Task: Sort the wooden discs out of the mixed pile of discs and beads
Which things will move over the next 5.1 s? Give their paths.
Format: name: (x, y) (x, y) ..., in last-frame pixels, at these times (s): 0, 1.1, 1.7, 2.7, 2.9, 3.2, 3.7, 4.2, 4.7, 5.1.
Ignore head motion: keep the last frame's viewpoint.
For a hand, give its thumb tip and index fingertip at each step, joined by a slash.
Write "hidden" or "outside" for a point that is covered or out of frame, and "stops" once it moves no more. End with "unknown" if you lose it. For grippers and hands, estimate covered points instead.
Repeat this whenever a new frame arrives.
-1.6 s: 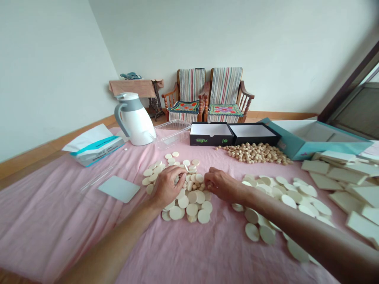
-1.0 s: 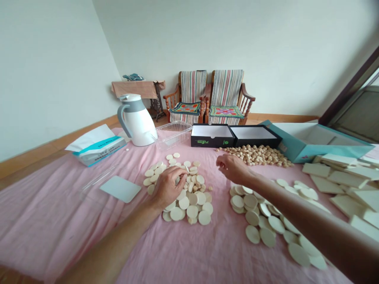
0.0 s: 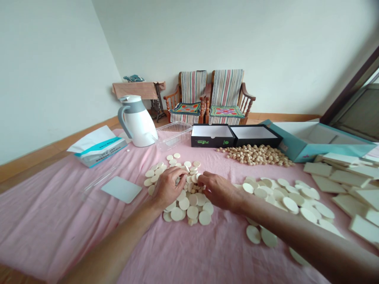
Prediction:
round wooden disc: hidden hidden hidden (188, 189) (210, 180) (248, 187) hidden hidden hidden hidden
round wooden disc: hidden hidden hidden hidden hidden hidden (191, 183) (254, 181) hidden hidden
round wooden disc: hidden hidden hidden hidden hidden hidden hidden (205, 182) (205, 182) (221, 179)
right hand: (209, 189)/(201, 189) (208, 178)/(201, 179) (262, 188)/(264, 192) (196, 187)/(191, 187) (213, 179)/(218, 186) (252, 182)/(264, 189) (201, 185)/(190, 184) (255, 185)/(249, 183) (211, 186)/(208, 179) (223, 183)/(219, 179)

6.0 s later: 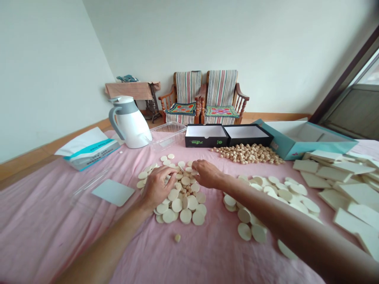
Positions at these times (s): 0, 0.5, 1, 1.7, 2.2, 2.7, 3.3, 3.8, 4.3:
round wooden disc: (194, 173) (264, 178) hidden hidden hidden hidden hidden hidden hidden
round wooden disc: hidden hidden hidden hidden (193, 203) (193, 201) (231, 200) hidden hidden
right hand: (197, 176)/(194, 171) (266, 181)/(259, 177) (212, 201)/(200, 197) (214, 198)/(209, 194) (235, 196)/(227, 193) (197, 206)/(192, 203) (230, 200)/(221, 193) (220, 199)/(214, 198) (222, 202)/(217, 201)

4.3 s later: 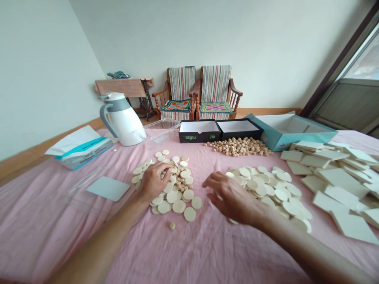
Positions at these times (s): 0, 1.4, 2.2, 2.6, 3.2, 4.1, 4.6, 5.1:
round wooden disc: (188, 194) (188, 194) (188, 194) (190, 196) (221, 177) hidden hidden hidden
right hand: (213, 191)/(208, 191) (199, 209)/(195, 210) (196, 199)/(191, 195) (197, 200)/(191, 195) (222, 178)/(216, 177) (209, 157)/(204, 156) (194, 178)/(188, 178) (197, 165)/(189, 165)

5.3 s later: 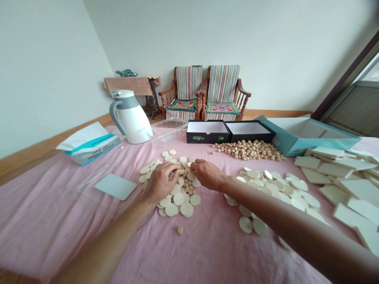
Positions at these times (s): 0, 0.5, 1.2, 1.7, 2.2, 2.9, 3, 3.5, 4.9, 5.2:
round wooden disc: hidden hidden hidden hidden (198, 176) (254, 174) hidden hidden hidden hidden
round wooden disc: hidden hidden hidden hidden (198, 187) (198, 187) (198, 187) (215, 184) hidden hidden
left hand: (179, 171)/(182, 171) (179, 171)/(181, 172) (179, 170)/(182, 172) (178, 170)/(181, 171) (179, 170)/(182, 172) (179, 170)/(182, 170) (179, 170)/(182, 170) (179, 170)/(182, 171) (172, 166)/(176, 165) (172, 167)/(176, 166)
right hand: (200, 172)/(193, 172) (213, 162)/(206, 159) (231, 178)/(227, 177) (202, 176)/(192, 173) (204, 181)/(195, 175) (256, 181)/(241, 176) (232, 183)/(219, 177) (221, 189)/(214, 187) (193, 179)/(183, 178) (189, 180)/(182, 182)

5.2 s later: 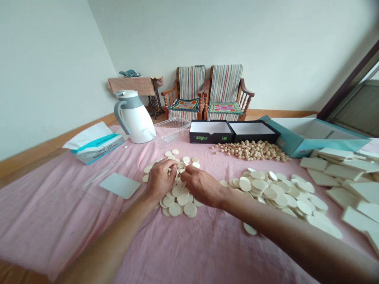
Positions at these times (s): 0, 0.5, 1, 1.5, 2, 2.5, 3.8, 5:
left hand: (175, 166)/(179, 165) (176, 168)/(181, 166) (176, 168)/(181, 167) (176, 167)/(181, 167) (176, 168)/(180, 167) (176, 167)/(180, 167) (199, 160)/(200, 160) (194, 168)/(197, 164)
right hand: (193, 180)/(186, 181) (206, 177)/(204, 176) (211, 181)/(208, 180) (203, 176)/(195, 176) (210, 172)/(204, 170) (201, 169)/(194, 164) (274, 196)/(267, 192) (274, 195)/(267, 193)

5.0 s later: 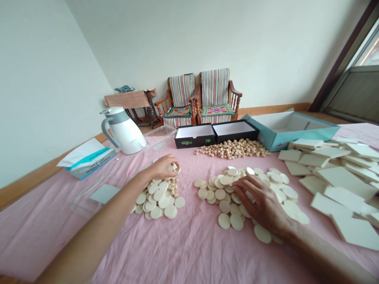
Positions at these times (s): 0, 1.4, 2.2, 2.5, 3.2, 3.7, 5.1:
small wooden bead: hidden hidden (181, 171) (204, 152) hidden hidden hidden
left hand: (175, 173)/(179, 169) (195, 154)/(201, 152) (180, 174)/(184, 176) (202, 155)/(206, 155) (171, 179)/(176, 181) (172, 176)/(177, 179) (183, 169)/(187, 169)

